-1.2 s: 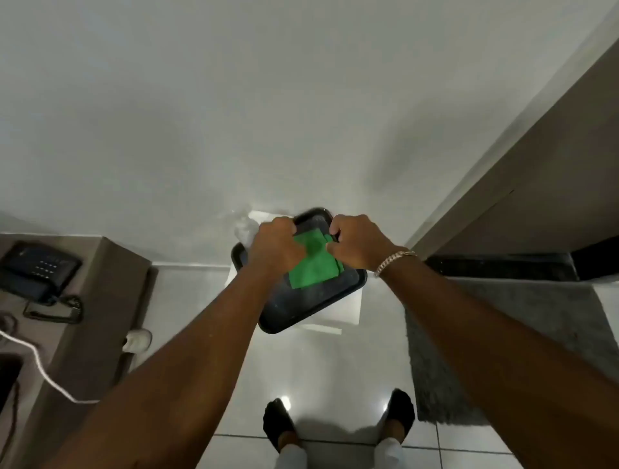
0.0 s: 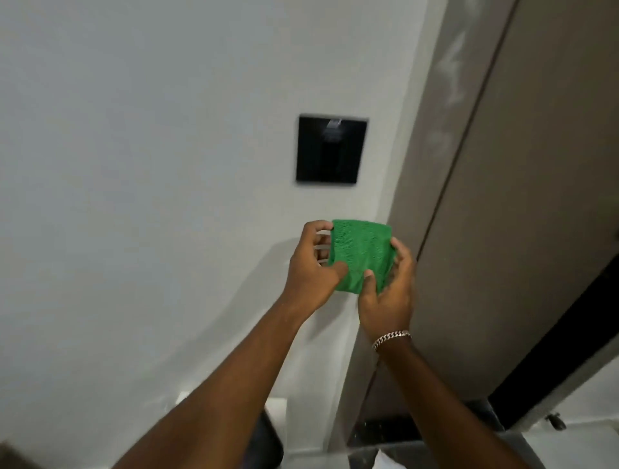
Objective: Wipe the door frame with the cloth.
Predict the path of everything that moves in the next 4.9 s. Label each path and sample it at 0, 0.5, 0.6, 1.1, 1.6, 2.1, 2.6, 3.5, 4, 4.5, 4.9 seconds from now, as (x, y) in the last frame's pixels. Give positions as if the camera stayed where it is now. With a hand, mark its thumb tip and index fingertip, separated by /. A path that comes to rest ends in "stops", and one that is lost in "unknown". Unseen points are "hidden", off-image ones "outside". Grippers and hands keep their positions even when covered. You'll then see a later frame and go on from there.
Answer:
folded green cloth: (361, 254) (438, 153) (442, 147) (433, 138) (443, 111) (449, 77) (457, 19) outside outside outside outside
left hand: (345, 267)/(338, 229) (416, 163)/(412, 118) (414, 161)/(409, 115) (375, 3)/outside outside outside outside outside outside outside outside
right hand: (367, 276)/(391, 243) (452, 171)/(464, 136) (438, 159)/(444, 123) (411, 132)/(451, 91) (424, 110)/(459, 73) (425, 77)/(472, 34) (419, 31)/outside outside outside outside outside

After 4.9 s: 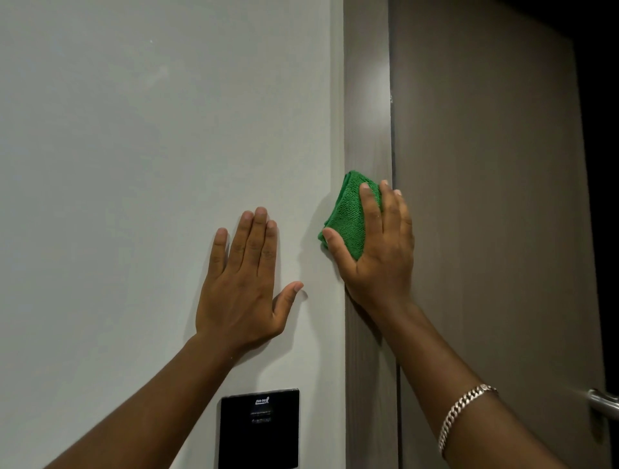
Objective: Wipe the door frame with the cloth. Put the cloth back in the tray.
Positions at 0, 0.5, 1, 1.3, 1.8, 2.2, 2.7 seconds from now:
folded green cloth: (356, 213) (354, 159) (355, 205) (363, 328) outside outside outside
left hand: (295, 279)/(265, 221) (294, 278)/(265, 223) (283, 276)/(261, 224) (328, 357)/(313, 307) outside/(330, 457) outside outside
right hand: (330, 234)/(367, 192) (332, 178)/(366, 135) (337, 233)/(366, 190) (338, 356)/(366, 301) outside/(387, 435) outside outside

